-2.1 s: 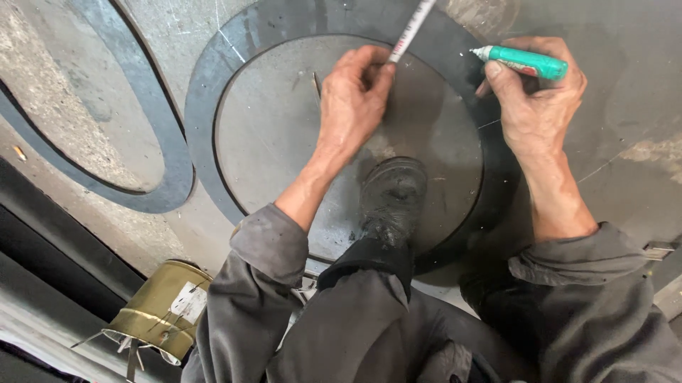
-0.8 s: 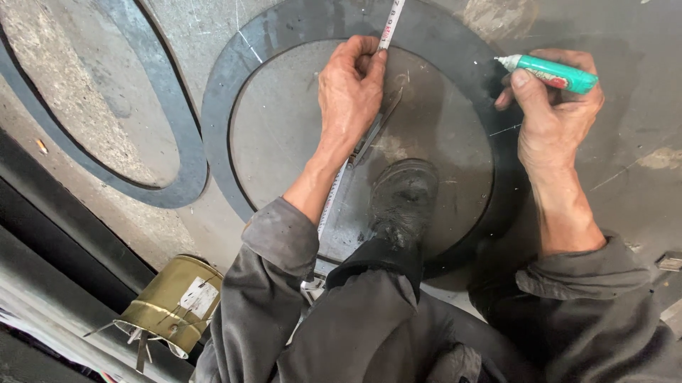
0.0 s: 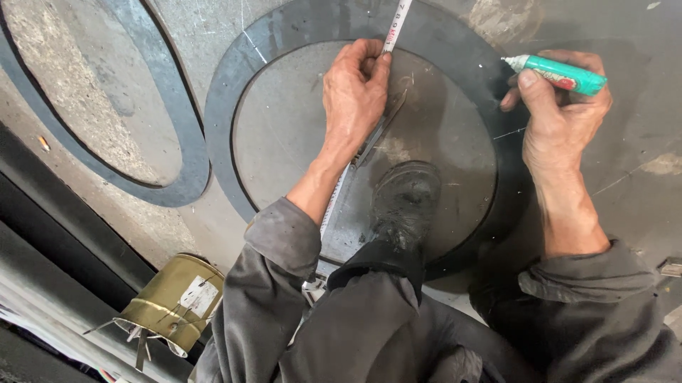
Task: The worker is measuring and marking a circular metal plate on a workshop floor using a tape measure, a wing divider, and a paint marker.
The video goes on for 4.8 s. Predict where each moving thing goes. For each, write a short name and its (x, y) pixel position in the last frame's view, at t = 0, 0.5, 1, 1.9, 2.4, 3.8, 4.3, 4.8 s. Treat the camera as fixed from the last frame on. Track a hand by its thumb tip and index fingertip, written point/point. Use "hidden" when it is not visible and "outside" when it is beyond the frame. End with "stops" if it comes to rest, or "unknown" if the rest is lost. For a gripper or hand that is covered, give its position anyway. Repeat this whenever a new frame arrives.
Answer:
green paint marker: (557, 73) (465, 22) (449, 19) (449, 27) (446, 28) (463, 73) (495, 175) (481, 215)
tape measure: (392, 37) (397, 39) (395, 41) (398, 42) (398, 42) (232, 88) (303, 39) (352, 52)
dark metal ring plate with white marks: (365, 19) (365, 19) (365, 19) (365, 19) (365, 19) (350, 25) (368, 29) (393, 47)
left hand: (385, 56)/(382, 51) (388, 57)/(384, 51) (388, 60)/(384, 56) (391, 63)/(387, 58) (392, 63)/(388, 57) (242, 99)/(244, 101) (299, 56)/(300, 58) (343, 68)/(340, 62)
right hand: (527, 69)/(541, 65) (448, 28)/(450, 21) (437, 28)/(430, 25) (437, 34)/(429, 26) (435, 34)/(428, 24) (443, 92)/(457, 58) (466, 172)/(498, 155) (454, 213)/(484, 195)

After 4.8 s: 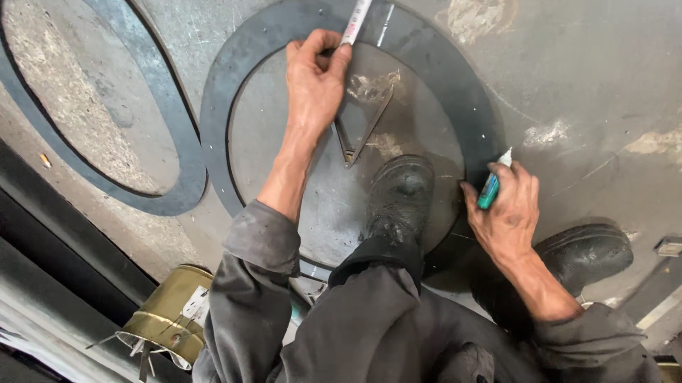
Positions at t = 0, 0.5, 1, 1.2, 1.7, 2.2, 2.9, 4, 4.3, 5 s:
green paint marker: (493, 184) (538, 168) (608, 115) (597, 97) (580, 63) (569, 57) (557, 67) (533, 74) stops
tape measure: (353, 30) (406, 40) (464, 68) (485, 64) (477, 62) (475, 62) stops
dark metal ring plate with white marks: (389, 30) (448, 34) stops
left hand: (345, 47)/(342, 42) (395, 60)/(391, 54) (441, 85)/(435, 78) (465, 79)/(460, 71) (459, 74)/(456, 67) (458, 75)/(456, 68) stops
right hand: (465, 186)/(495, 163) (502, 169)/(550, 148) (578, 108)/(620, 86) (569, 98)/(586, 84) (552, 60)/(563, 53) (541, 58)/(552, 52) (531, 66)/(541, 56) (512, 74)/(520, 65) stops

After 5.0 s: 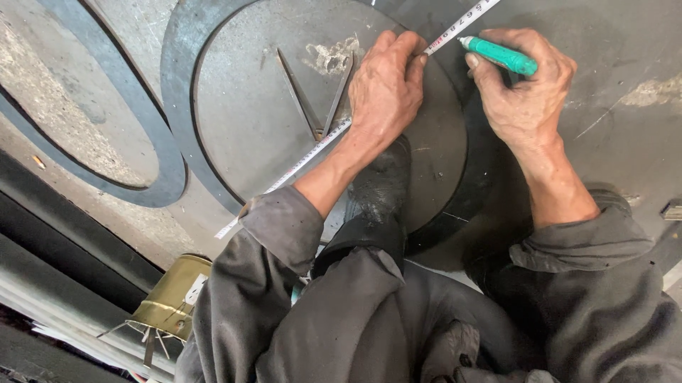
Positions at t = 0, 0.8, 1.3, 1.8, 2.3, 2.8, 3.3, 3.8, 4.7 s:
green paint marker: (500, 54) (498, 53) (498, 52) (510, 52) (455, 33) (496, 134) (613, 90) (608, 86) hidden
tape measure: (438, 44) (437, 44) (437, 44) (436, 43) (189, 49) (208, 148) (210, 4) outside outside
dark metal ring plate with white marks: (410, 13) (410, 13) (410, 13) (410, 13) outside (425, 19) (535, 65) stops
left hand: (422, 59)/(419, 50) (424, 59)/(421, 49) (424, 59)/(421, 51) (422, 58)/(420, 50) (222, 57)/(225, 57) outside (224, 6)/(222, 3) (299, 95)/(284, 109) (323, 79)/(311, 89)
right hand: (477, 54)/(484, 44) (477, 52)/(484, 41) (474, 51)/(484, 44) (487, 53)/(496, 41) (426, 67)/(448, 14) (456, 146)/(490, 120) (554, 117)/(598, 89) (626, 109)/(662, 100) (643, 119)/(639, 124)

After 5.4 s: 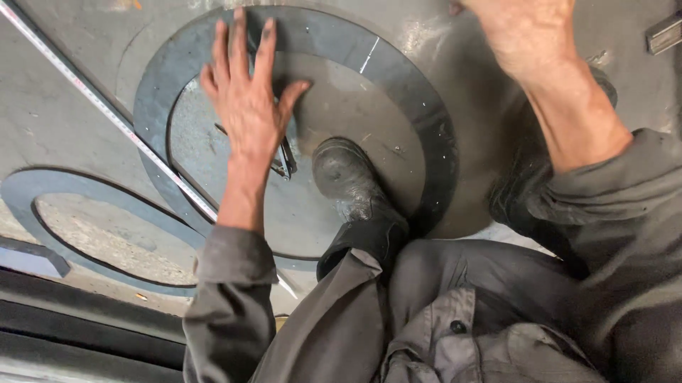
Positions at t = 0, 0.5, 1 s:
dark metal ring plate with white marks: (330, 37) (303, 29) (269, 12)
left hand: (302, 80)/(265, 23) (244, 62)/(197, 28) (219, 87)/(169, 75)

